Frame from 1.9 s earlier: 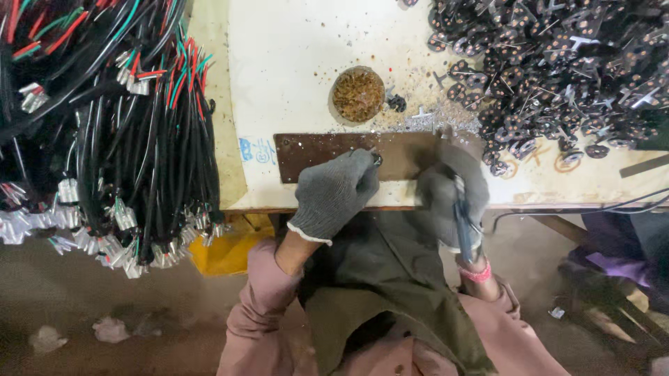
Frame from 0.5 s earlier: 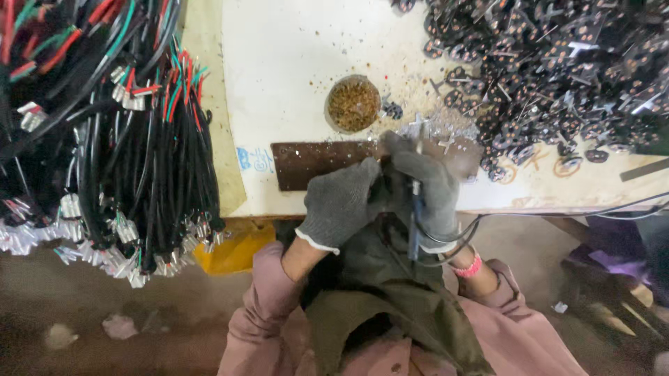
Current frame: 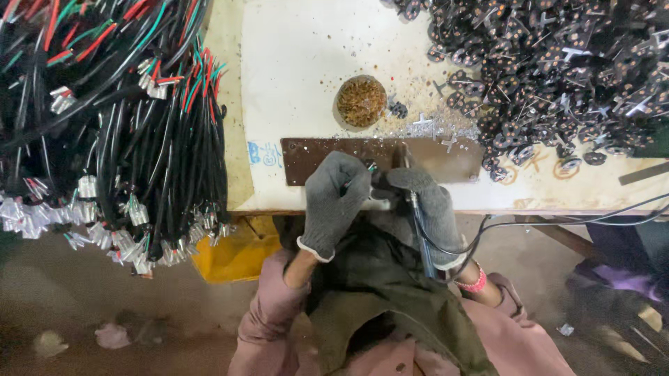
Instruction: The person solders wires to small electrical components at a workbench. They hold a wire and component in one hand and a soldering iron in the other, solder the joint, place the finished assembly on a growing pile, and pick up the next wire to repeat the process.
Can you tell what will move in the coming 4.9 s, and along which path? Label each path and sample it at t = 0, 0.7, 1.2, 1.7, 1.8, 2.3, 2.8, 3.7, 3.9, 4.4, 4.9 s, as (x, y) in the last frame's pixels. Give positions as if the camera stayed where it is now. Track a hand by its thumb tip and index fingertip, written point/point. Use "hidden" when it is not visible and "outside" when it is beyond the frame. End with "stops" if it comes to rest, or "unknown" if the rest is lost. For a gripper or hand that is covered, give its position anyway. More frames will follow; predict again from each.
soldering iron with blue handle: (417, 214) (420, 218) (449, 212) (443, 216) (444, 215) (446, 212) (448, 211) (447, 206) (448, 203) (448, 207) (416, 212)
small component with red and green wires: (371, 169) (378, 168) (377, 181) (379, 176) (381, 179) (381, 179) (388, 185) (387, 178) (381, 173) (323, 99) (379, 181)
left hand: (365, 176)/(360, 178) (360, 200)/(377, 183) (376, 205)/(377, 197) (381, 201)/(377, 194) (382, 206)/(381, 196) (380, 200)/(380, 190) (388, 207)/(387, 197) (386, 196)/(386, 189) (378, 186)/(374, 176) (340, 122)/(333, 114) (373, 204)/(370, 194)
right hand: (386, 210)/(395, 184) (396, 210)/(397, 195) (398, 199)/(430, 173) (400, 205)/(419, 181) (402, 202)/(422, 182) (402, 198)/(429, 177) (407, 197)/(437, 182) (404, 184)/(433, 182) (411, 191)/(433, 181) (416, 193)/(441, 178) (393, 203)/(400, 186)

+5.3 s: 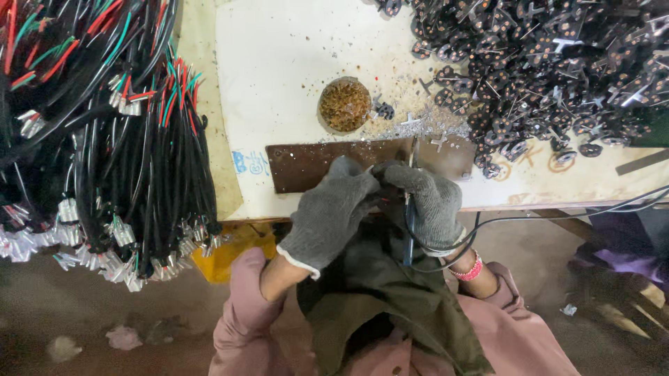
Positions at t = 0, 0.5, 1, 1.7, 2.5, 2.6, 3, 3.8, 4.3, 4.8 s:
soldering iron with blue handle: (410, 204) (409, 206) (408, 199) (408, 196) (428, 222) (426, 225) (420, 233) (427, 223) (420, 230) (423, 224)
left hand: (371, 201)/(373, 186) (366, 181)/(363, 173) (365, 181)/(364, 174) (367, 174)/(362, 168) (369, 176)/(366, 163) (370, 177)/(367, 165) (372, 183)/(370, 172) (374, 176)/(367, 168) (375, 184)/(372, 170) (376, 181)/(370, 171)
right hand: (382, 198)/(393, 177) (376, 193)/(391, 175) (376, 182)/(390, 166) (378, 180)/(392, 160) (404, 214)/(409, 200) (406, 218)/(410, 202) (400, 221)/(404, 208) (406, 212)/(409, 198) (402, 216)/(403, 205) (396, 212)/(404, 199)

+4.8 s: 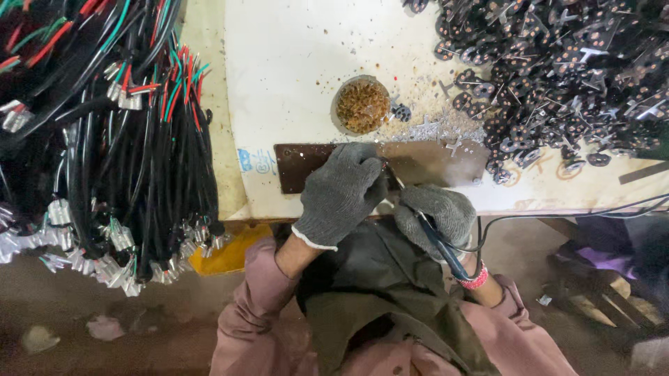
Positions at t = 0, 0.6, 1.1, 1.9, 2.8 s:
soldering iron with blue handle: (425, 223) (454, 209) (500, 146) (474, 187) (425, 193)
small component with red and green wires: (384, 163) (383, 161) (358, 156) (358, 160) (371, 176)
round black component with metal tab: hidden hidden hidden (405, 147) (397, 158)
left hand: (380, 180)/(376, 169) (377, 176)/(372, 168) (351, 163)/(350, 162) (351, 167)/(348, 169) (357, 203)/(349, 185)
right hand: (398, 210)/(408, 198) (434, 197)/(438, 183) (472, 118)/(481, 99) (438, 169)/(439, 152) (399, 180)/(418, 167)

